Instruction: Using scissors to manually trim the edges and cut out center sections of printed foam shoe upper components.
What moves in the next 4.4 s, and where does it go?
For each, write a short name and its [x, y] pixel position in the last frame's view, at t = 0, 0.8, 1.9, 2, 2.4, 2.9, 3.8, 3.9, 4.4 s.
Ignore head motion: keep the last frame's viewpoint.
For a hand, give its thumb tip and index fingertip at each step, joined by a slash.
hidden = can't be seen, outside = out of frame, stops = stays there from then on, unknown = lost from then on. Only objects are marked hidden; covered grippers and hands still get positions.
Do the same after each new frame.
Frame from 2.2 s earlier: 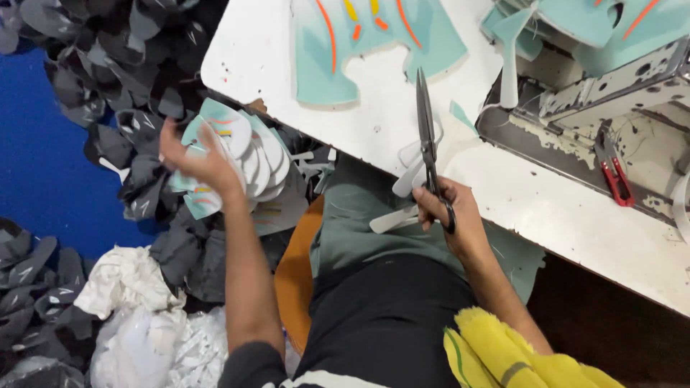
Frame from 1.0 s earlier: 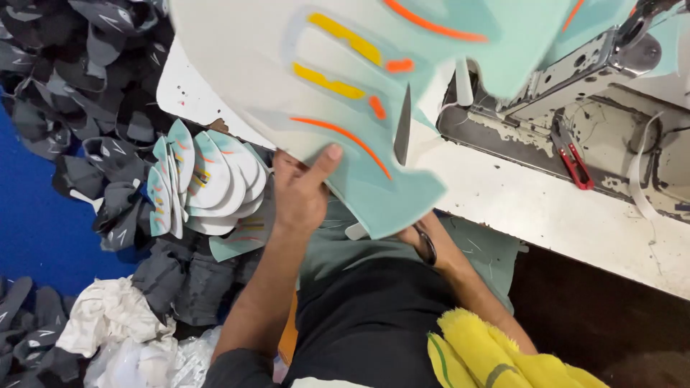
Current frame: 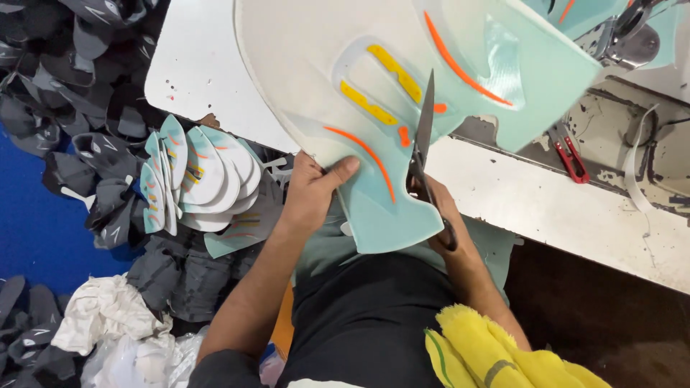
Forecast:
large black-handled scissors: [418, 165] [423, 166] [410, 174] [410, 172] [412, 179] [407, 179] [395, 116] [389, 113] [387, 117]
mint and white foam shoe upper: [386, 92] [404, 97] [412, 126] [411, 123] [414, 136] [405, 139] [408, 131] [412, 126] [407, 130]
left hand: [352, 159]/[354, 138] [353, 150]/[357, 126] [355, 126]/[347, 93] [356, 126]/[349, 94] [359, 141]/[353, 104] [352, 110]/[342, 71] [350, 151]/[340, 119] [352, 165]/[350, 140] [341, 158]/[331, 126]
right hand: [402, 193]/[399, 189] [424, 216]/[412, 204] [403, 220]/[394, 211] [401, 217]/[399, 213] [403, 219]/[399, 214] [402, 219]/[389, 214] [387, 210]/[379, 192] [387, 210]/[378, 195] [385, 219]/[378, 210]

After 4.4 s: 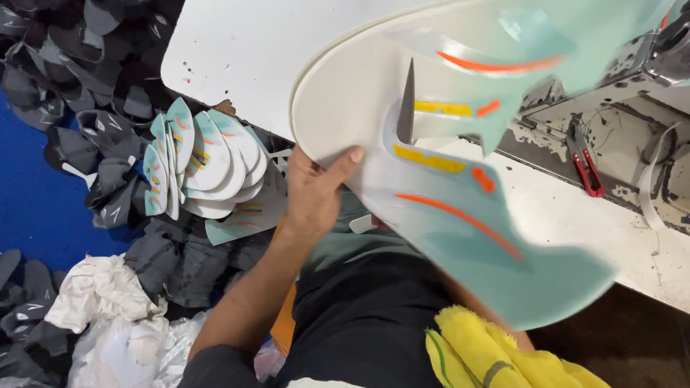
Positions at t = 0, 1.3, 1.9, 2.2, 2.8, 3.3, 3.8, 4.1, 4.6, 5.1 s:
large black-handled scissors: [406, 116] [417, 117] [409, 126] [419, 128] [425, 133] [436, 139] [436, 145] [424, 138] [417, 166] [402, 157]
mint and white foam shoe upper: [431, 131] [411, 98] [415, 114] [425, 124] [435, 138] [442, 164] [433, 174] [406, 176] [402, 194] [108, 77]
left hand: [362, 155]/[353, 122] [362, 151]/[364, 138] [369, 145]/[368, 124] [371, 148]/[371, 129] [378, 146]/[381, 127] [389, 160]/[395, 148] [385, 155]/[388, 142] [369, 146]/[377, 135] [368, 164]/[375, 147] [87, 124]/[64, 113]
right hand: [397, 219]/[389, 209] [410, 213]/[400, 205] [409, 220]/[408, 199] [407, 219]/[407, 197] [423, 221]/[423, 203] [427, 223]/[429, 205] [425, 224]/[428, 206] [426, 221]/[430, 204] [411, 202]/[417, 181] [395, 198]/[402, 205]

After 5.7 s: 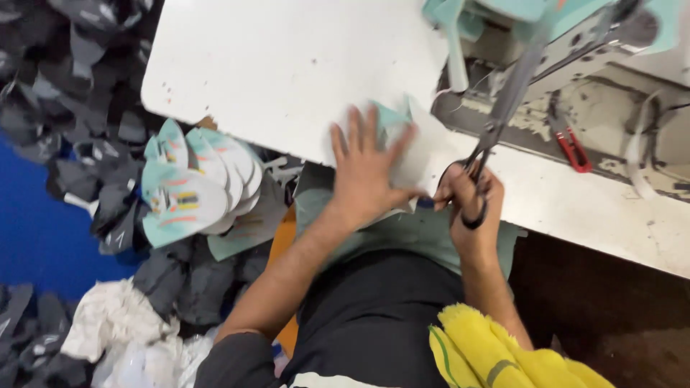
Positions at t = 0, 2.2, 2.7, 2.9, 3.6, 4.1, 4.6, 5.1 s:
large black-handled scissors: [491, 131] [464, 153] [458, 156] [460, 155] [396, 193] [403, 192] [407, 162] [413, 167]
mint and white foam shoe upper: hidden hidden outside outside [325, 40] [331, 52] [356, 70] [370, 83]
stack of mint foam shoe uppers: [528, 15] hidden [222, 51] stops
right hand: [456, 170]/[450, 182] [445, 184]/[451, 199] [438, 186]/[442, 198] [440, 188]/[445, 201] [396, 230]/[392, 229] [387, 241]/[375, 219] [388, 216]/[391, 195] [401, 210]/[406, 193]

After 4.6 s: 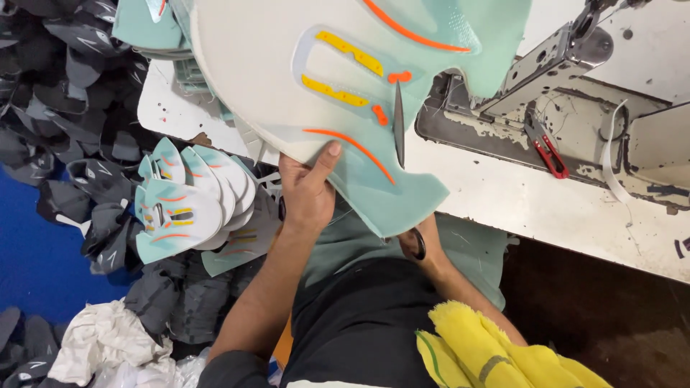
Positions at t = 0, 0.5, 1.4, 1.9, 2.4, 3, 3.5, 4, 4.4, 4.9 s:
large black-handled scissors: [401, 162] [407, 166] [423, 166] [421, 176] [406, 184] [413, 187] [409, 182] [381, 128] [369, 125] [378, 130]
mint and white foam shoe upper: [347, 73] [361, 85] [404, 98] [411, 107] [405, 133] [414, 147] [409, 161] [396, 148] [388, 145] [395, 146]
left hand: [337, 147]/[325, 119] [346, 154]/[345, 134] [351, 136]/[343, 110] [356, 136]/[354, 107] [359, 120]/[341, 80] [364, 142]/[352, 102] [353, 132]/[343, 94] [336, 163]/[326, 134] [315, 159]/[303, 129] [309, 154]/[290, 114]
right hand: [385, 214]/[387, 195] [398, 209]/[402, 192] [421, 217]/[417, 211] [419, 220]/[422, 219] [407, 233]/[394, 222] [401, 224]/[399, 225] [397, 223]/[384, 203] [380, 213]/[376, 188] [368, 217]/[361, 202] [379, 217]/[369, 207]

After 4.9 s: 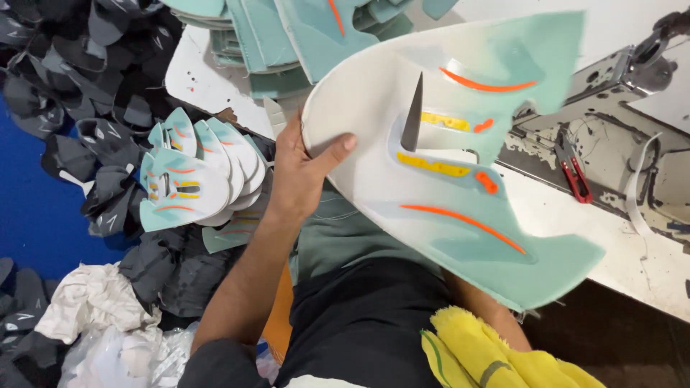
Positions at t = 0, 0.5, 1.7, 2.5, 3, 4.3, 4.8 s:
large black-handled scissors: [412, 127] [414, 126] [428, 126] [436, 137] [438, 146] [433, 165] [434, 160]
mint and white foam shoe upper: [437, 143] [452, 132] [445, 112] [462, 152] [464, 163] [594, 20] [689, 20]
mint and white foam shoe upper: [318, 22] [318, 22] [318, 22] [318, 22] [318, 22] [318, 22] outside
left hand: [351, 139]/[337, 96] [356, 143]/[344, 104] [382, 130]/[377, 107] [399, 166]/[400, 146] [394, 164]/[398, 146] outside [343, 0]/outside
right hand: [400, 214]/[390, 202] [402, 214]/[396, 213] [414, 220]/[408, 202] [430, 219]/[426, 207] [434, 220]/[429, 213] [421, 198]/[421, 213] [420, 191]/[418, 205]

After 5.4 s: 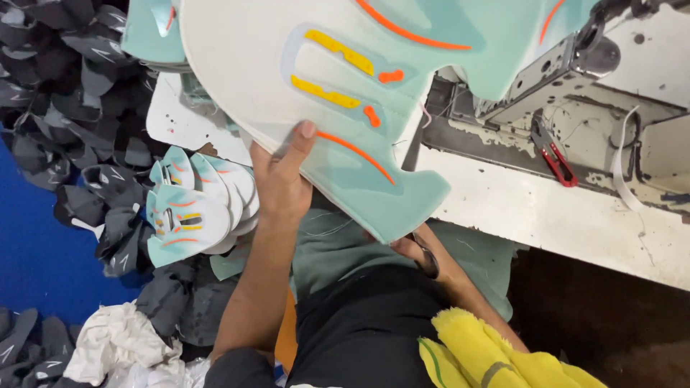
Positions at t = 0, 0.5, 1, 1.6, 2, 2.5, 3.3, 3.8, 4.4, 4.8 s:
large black-handled scissors: [412, 172] [412, 173] [414, 177] [415, 179] [409, 184] [409, 185] [407, 189] [408, 192] [404, 178] [387, 134]
mint and white foam shoe upper: [336, 73] [361, 88] [372, 99] [391, 103] [397, 117] [402, 131] [406, 142] [405, 151] [405, 162] [402, 156]
left hand: [309, 127]/[295, 94] [332, 137]/[324, 110] [347, 150]/[333, 122] [348, 133]/[339, 104] [350, 137]/[340, 103] [356, 151]/[349, 126] [358, 136]/[345, 99] [360, 145]/[350, 109] [359, 144]/[349, 113] [332, 152]/[334, 131]
right hand: [394, 242]/[382, 215] [399, 224]/[404, 201] [408, 211]/[403, 197] [415, 231]/[414, 228] [405, 232]/[408, 227] [403, 229]/[410, 227] [399, 229]/[397, 227] [398, 227]/[399, 228] [392, 226]/[386, 215] [374, 221]/[372, 200]

